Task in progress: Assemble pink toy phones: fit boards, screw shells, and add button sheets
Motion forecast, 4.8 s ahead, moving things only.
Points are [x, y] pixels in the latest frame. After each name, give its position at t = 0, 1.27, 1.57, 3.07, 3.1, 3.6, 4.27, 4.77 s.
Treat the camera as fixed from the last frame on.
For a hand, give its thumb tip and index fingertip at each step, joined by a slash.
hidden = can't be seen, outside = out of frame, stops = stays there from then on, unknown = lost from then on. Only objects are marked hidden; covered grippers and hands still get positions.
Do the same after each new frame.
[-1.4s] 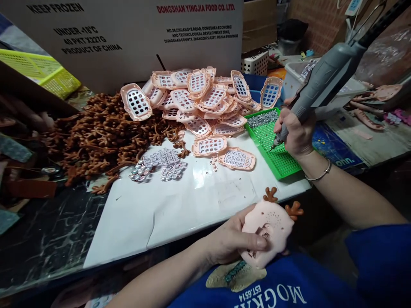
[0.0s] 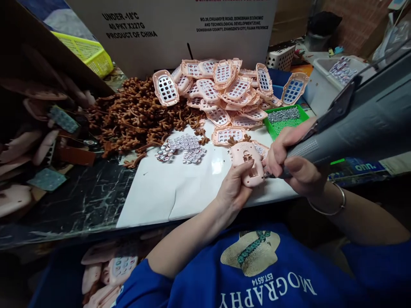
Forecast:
gray electric screwdriver: [356, 124] [369, 77] [365, 108] [338, 114] stops
pink toy phone with antlers: [247, 163] [248, 160] [248, 160] [239, 169] [238, 177] [198, 216] hidden hidden
left hand: [256, 163]/[255, 151] [257, 160]/[258, 154] [253, 156]/[256, 153] [236, 178]/[234, 164] [231, 176]/[233, 164] [196, 201]/[208, 187] [76, 274]/[101, 257] [88, 130]/[58, 116]
right hand: [283, 161]/[285, 154] [319, 101]/[324, 97] [347, 97]/[342, 89] unknown

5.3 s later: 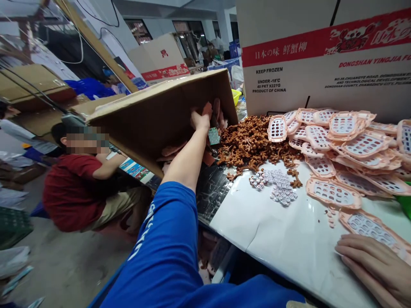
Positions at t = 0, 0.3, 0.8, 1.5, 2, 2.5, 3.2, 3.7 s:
pink phone back shell: hidden [203, 108] [266, 182] [237, 190] [243, 200] [243, 202] [248, 209] [248, 208]
pink phone back shell: hidden hidden [299, 215] [277, 197] [276, 197] [278, 198] stops
brown and green circuit board: hidden hidden [265, 204] [263, 211] [263, 217] [266, 219] [246, 197] [245, 201]
right hand: [356, 276]/[335, 254] [351, 269]/[334, 255] [331, 259]/[318, 252] [279, 213]/[274, 200] [279, 207]/[282, 207] [276, 218]/[278, 213] [276, 218]/[277, 209] [274, 218]/[280, 207]

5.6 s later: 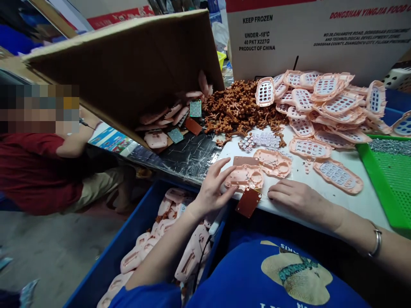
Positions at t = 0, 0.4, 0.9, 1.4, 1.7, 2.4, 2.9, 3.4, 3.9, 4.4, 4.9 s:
pink phone back shell: [244, 178] [248, 180] [297, 198] [307, 194] [308, 194] [312, 196] [313, 198] [314, 198] [320, 199] [317, 196] [317, 195]
brown and green circuit board: [248, 203] [248, 203] [248, 203] [248, 203] [248, 203] hidden hidden [313, 232] [366, 200] [360, 194] [360, 189]
small round speaker: hidden [275, 196] [319, 206] [320, 197] [319, 197] [320, 198] [326, 197] stops
left hand: [235, 188]/[238, 170] [239, 194]/[243, 172] [285, 208]/[298, 186] [296, 206]/[307, 185] [298, 207]/[308, 185] [301, 208]/[324, 195] [302, 212]/[318, 204] [301, 209]/[318, 205] [321, 216]/[318, 205] [321, 202]/[319, 197] [325, 203]/[321, 197]
right hand: [277, 197]/[270, 200] [280, 200]/[274, 198] [323, 211]/[317, 202] [325, 201]/[320, 197] [322, 198]/[316, 196] [320, 197]/[318, 200] [307, 242]/[297, 240] [318, 242]/[310, 241] [353, 205]/[365, 199] [352, 196]/[358, 186] [351, 192]/[361, 182]

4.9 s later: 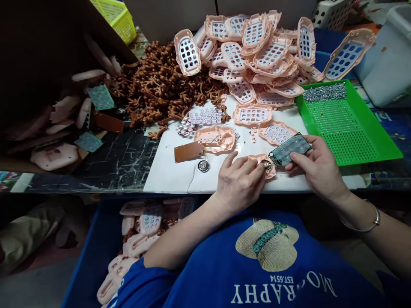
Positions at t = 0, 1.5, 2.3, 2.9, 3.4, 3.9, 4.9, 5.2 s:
brown and green circuit board: [290, 150] [296, 156] [294, 161] [284, 150] [283, 150] [276, 156] [267, 154] [267, 155]
left hand: [267, 172]/[265, 167] [266, 170]/[264, 172] [267, 170]/[265, 171] [266, 173]/[266, 173] [267, 172]/[266, 174] [266, 173]/[267, 175] [262, 174]/[258, 136] [263, 173]/[260, 136]
right hand: [288, 153]/[298, 140] [291, 164]/[308, 133] [292, 172]/[285, 134] [283, 152]/[286, 127] [282, 155]/[287, 126] [279, 160]/[270, 130] [271, 157]/[252, 135] [271, 157]/[251, 136]

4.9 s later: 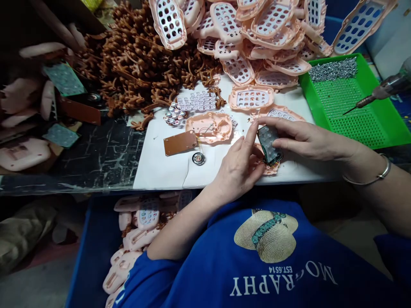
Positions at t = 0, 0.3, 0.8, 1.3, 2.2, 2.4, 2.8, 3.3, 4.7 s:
pink phone back shell: [261, 160] [261, 160] [260, 160] [254, 162] [249, 168] [250, 168] stops
brown and green circuit board: [269, 144] [269, 144] [267, 147] [260, 151] [257, 163] stops
left hand: [264, 165]/[259, 122] [264, 164]/[262, 122] [264, 166]/[254, 119] [251, 175]/[242, 124] [248, 181]/[232, 133] stops
right hand: [273, 146]/[252, 121] [273, 146]/[251, 123] [270, 147]/[247, 126] [262, 149]/[251, 138] [254, 159]/[245, 157] [254, 159]/[246, 157] stops

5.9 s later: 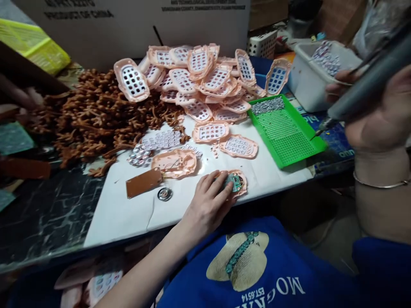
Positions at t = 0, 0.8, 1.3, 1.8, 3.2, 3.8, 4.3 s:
gray electric screwdriver: [372, 81] [355, 46] [346, 48] [285, 112] [305, 102] [358, 40] [352, 48]
pink phone back shell: [231, 184] [247, 180] stops
brown and green circuit board: [232, 182] [245, 180] stops
left hand: [233, 198]/[237, 185] [249, 196]/[250, 190] [248, 197]/[251, 189] [249, 198]/[252, 191] [248, 197]/[253, 188] [247, 196]/[253, 179] [243, 195]/[254, 179]
right hand: [344, 97]/[301, 95] [301, 85]/[304, 78] [294, 87]/[299, 81] [305, 90]/[284, 99] [258, 138]/[262, 124] [299, 84]/[308, 76] [300, 87]/[305, 84]

